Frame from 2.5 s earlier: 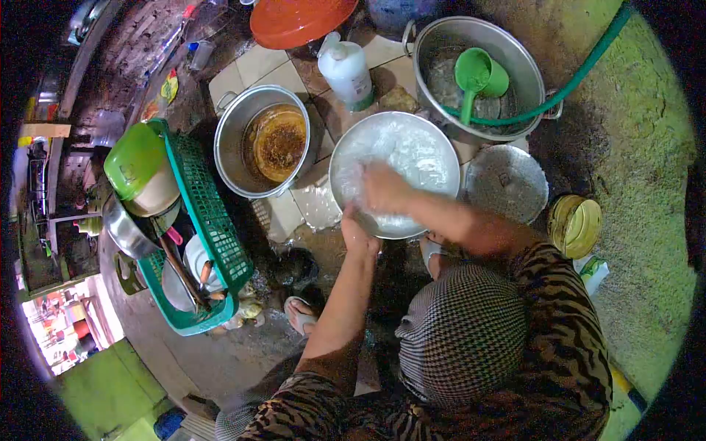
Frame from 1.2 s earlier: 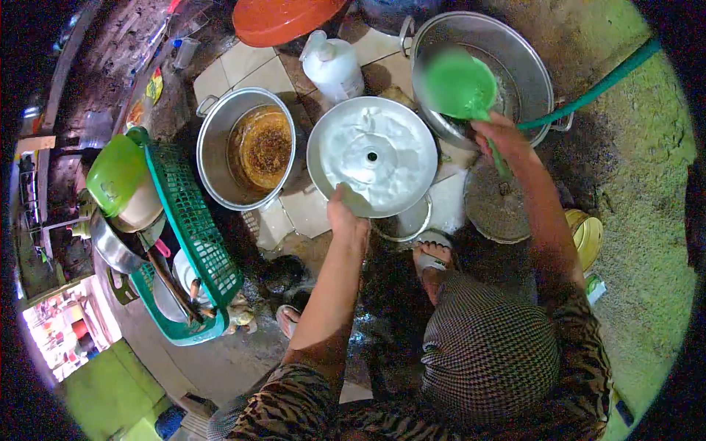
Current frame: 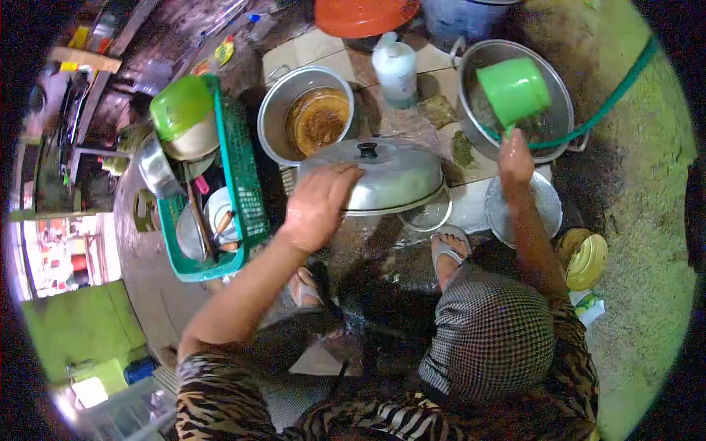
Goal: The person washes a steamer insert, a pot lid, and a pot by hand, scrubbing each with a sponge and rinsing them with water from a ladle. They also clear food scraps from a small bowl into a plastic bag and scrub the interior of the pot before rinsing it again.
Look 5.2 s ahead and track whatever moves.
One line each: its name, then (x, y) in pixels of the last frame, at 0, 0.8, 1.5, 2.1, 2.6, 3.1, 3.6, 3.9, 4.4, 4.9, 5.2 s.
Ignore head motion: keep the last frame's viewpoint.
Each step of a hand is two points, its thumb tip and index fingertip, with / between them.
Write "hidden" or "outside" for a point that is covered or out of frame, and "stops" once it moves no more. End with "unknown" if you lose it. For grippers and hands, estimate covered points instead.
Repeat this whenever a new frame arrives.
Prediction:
metal pot lid with black knob: (372, 176) (137, 242) (163, 223) (181, 230) stops
green plastic water ladle: (513, 92) (503, 92) (503, 115) stops
round perforated metal steamer insert: (523, 209) (523, 209) (520, 207) (502, 208) (396, 193) (354, 202) (344, 274) (333, 315) (338, 295) (336, 227) (351, 217)
left hand: (341, 193)/(354, 170) (140, 278)/(124, 272) (191, 242)/(164, 251) (253, 203)/(251, 195) (357, 199)/(355, 192) (308, 190)/(311, 189) (259, 229)/(272, 205) (227, 259)/(248, 247) (228, 251)/(249, 248) (206, 214)/(226, 206) (225, 211)/(259, 205)
right hand: (506, 140)/(510, 134) (506, 139)/(513, 129) (541, 203)/(547, 200) (540, 208)/(536, 206) (464, 169)/(464, 160) (446, 168)/(446, 159) (245, 192)/(244, 177) (243, 230)/(252, 214) (389, 183)/(399, 177) (447, 139)/(451, 136) (453, 113)/(454, 116)

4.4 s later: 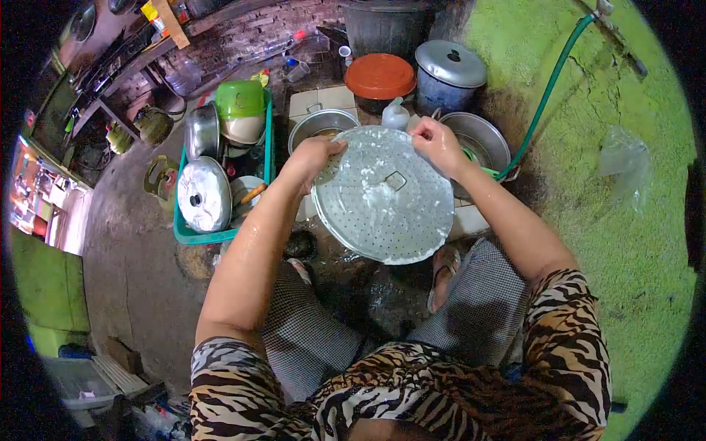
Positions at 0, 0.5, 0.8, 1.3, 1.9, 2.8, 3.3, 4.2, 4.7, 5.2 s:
round perforated metal steamer insert: (383, 194) (387, 159) (392, 159) (390, 161) (372, 133) (387, 144) (367, 153) (356, 124) (356, 105) (356, 104)
left hand: (346, 143)/(349, 151) (333, 127)/(337, 132) (347, 128)/(356, 137) (355, 128)/(364, 138) (335, 121)/(351, 126) (352, 143)/(362, 151) (329, 140)/(331, 150) (322, 119)/(331, 124) (331, 109)/(331, 117) (318, 108)/(323, 112)
right hand: (415, 139)/(419, 138) (435, 133)/(437, 133) (438, 126)/(438, 129) (377, 133)/(378, 135) (373, 134)/(378, 134) (369, 170)/(375, 164) (399, 153)/(398, 153) (413, 136)/(412, 137) (411, 138)/(408, 141) (555, 138)/(556, 143)

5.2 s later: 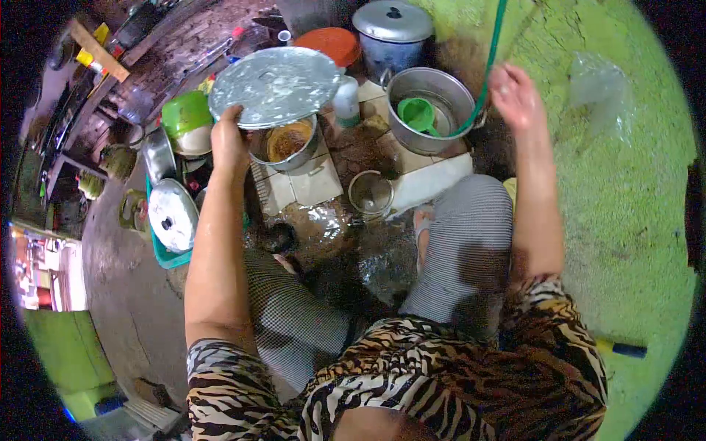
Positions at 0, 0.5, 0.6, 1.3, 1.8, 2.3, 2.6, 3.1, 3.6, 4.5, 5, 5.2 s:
round perforated metal steamer insert: (275, 87) (277, 102) (280, 104) (324, 109) (339, 109) (280, 99) (293, 102) (290, 102) (299, 121) (353, 148) (298, 130) (297, 134)
left hand: (237, 104)/(244, 106) (244, 113)/(246, 115) (248, 116)/(249, 119) (286, 114)/(290, 119) (286, 111)/(296, 117) (249, 111)/(257, 114) (254, 111)/(265, 116) (255, 112)/(264, 112) (248, 128)/(253, 131) (300, 110)/(318, 124) (243, 115)/(263, 120) (238, 116)/(258, 121)
right hand: (508, 68)/(510, 74) (577, 230)/(579, 237) (595, 249)/(596, 258) (552, 342)/(546, 353) (494, 110)/(485, 111) (345, 100)/(348, 103) (324, 104)/(326, 107) (303, 141)/(299, 123) (321, 153)/(318, 149) (313, 103)/(314, 99) (314, 148)/(314, 144) (332, 121)/(333, 120)

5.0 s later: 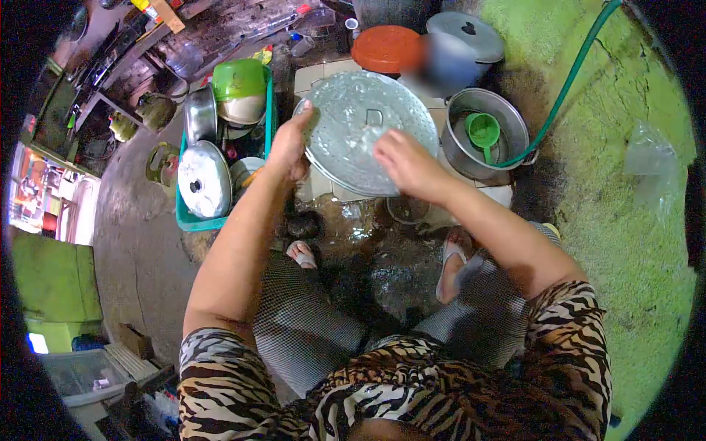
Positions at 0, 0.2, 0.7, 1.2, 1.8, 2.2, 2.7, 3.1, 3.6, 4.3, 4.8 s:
round perforated metal steamer insert: (367, 132) (366, 137) (357, 129) (358, 113) (352, 98) (348, 121) (363, 162) (362, 154) (350, 161) (387, 162) (421, 165)
dark green scouring pad: (434, 183) (434, 183) (434, 183) (434, 183) (434, 183) (434, 183) (434, 183) (432, 172) (422, 131) (423, 103) (420, 107)
worn yellow-brown sponge: (429, 137) (429, 137) (429, 137) (429, 137) (429, 137) (429, 137) (429, 137) (429, 137) (430, 132) (417, 97) (417, 108)
left hand: (313, 102)/(332, 111) (308, 102)/(326, 111) (303, 103)/(320, 108) (311, 99)/(327, 105) (295, 87)/(309, 91) (290, 106)/(296, 103) (316, 142)/(317, 147) (311, 157)/(305, 160) (299, 169)/(297, 178) (363, 159)/(354, 170) (402, 85)/(388, 86)
right hand: (382, 157)/(382, 152) (404, 132)/(405, 132) (407, 144)/(412, 142) (412, 134)/(414, 133) (575, 146)/(569, 137) (606, 360)/(606, 355) (539, 287)/(537, 284) (432, 188)/(433, 185) (421, 141)/(426, 132) (422, 97)/(415, 96) (414, 102)/(409, 107)

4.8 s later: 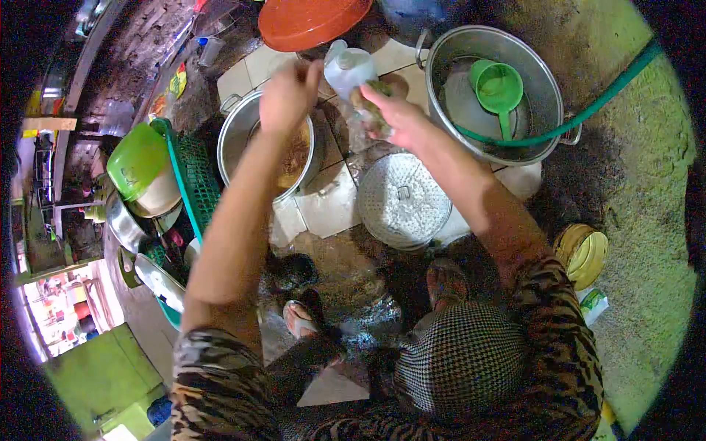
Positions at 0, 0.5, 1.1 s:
dark green scouring pad: (373, 107) (357, 90) (432, 177)
worn yellow-brown sponge: (371, 101) (355, 86) (433, 170)
left hand: (327, 75)/(307, 85) (359, 40)/(332, 55) (364, 199)/(346, 201)
right hand: (362, 94)/(358, 103) (369, 64)/(344, 74) (420, 167)/(415, 165)

